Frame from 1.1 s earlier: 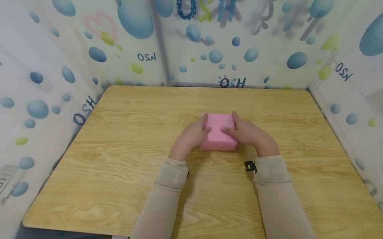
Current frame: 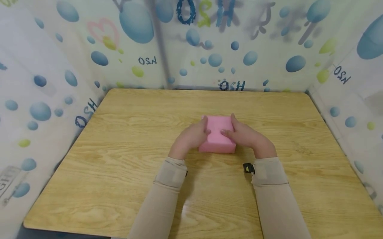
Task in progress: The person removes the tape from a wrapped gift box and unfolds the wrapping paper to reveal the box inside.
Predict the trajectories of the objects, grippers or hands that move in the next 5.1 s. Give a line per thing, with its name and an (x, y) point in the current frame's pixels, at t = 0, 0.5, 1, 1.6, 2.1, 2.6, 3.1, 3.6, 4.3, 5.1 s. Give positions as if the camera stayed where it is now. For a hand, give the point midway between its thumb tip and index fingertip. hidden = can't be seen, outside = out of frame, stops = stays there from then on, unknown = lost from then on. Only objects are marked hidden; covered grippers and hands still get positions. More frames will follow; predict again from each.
gift box wrapped in pink paper: (218, 134) (217, 134) (218, 134) (218, 134) (217, 134) (218, 137) (218, 136) (216, 136) (213, 136) (214, 142)
right hand: (224, 121) (223, 121) (224, 121) (225, 122) (224, 122) (222, 123) (229, 114) (219, 119) (217, 124) (218, 132)

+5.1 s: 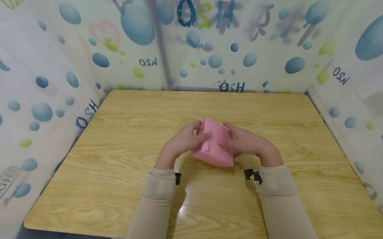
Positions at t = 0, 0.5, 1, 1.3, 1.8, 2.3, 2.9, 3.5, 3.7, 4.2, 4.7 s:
gift box wrapped in pink paper: (214, 142) (217, 141) (218, 142) (218, 140) (218, 135) stops

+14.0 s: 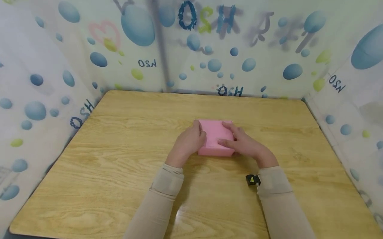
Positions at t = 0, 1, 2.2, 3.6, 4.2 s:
left hand: (199, 131) (196, 125) (195, 131) (187, 132) (180, 131)

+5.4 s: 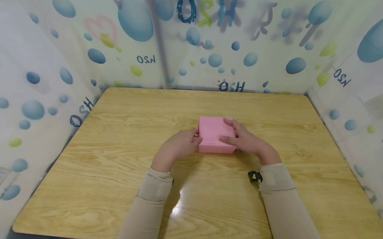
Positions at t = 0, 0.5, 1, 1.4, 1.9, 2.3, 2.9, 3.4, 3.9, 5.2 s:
left hand: (198, 135) (198, 134) (200, 136) (203, 140) (204, 141) (204, 142) (204, 133) (203, 135) (203, 142) (204, 134)
right hand: (219, 128) (219, 128) (219, 128) (218, 129) (217, 142) (218, 143) (219, 145) (221, 146) (220, 145) (213, 139)

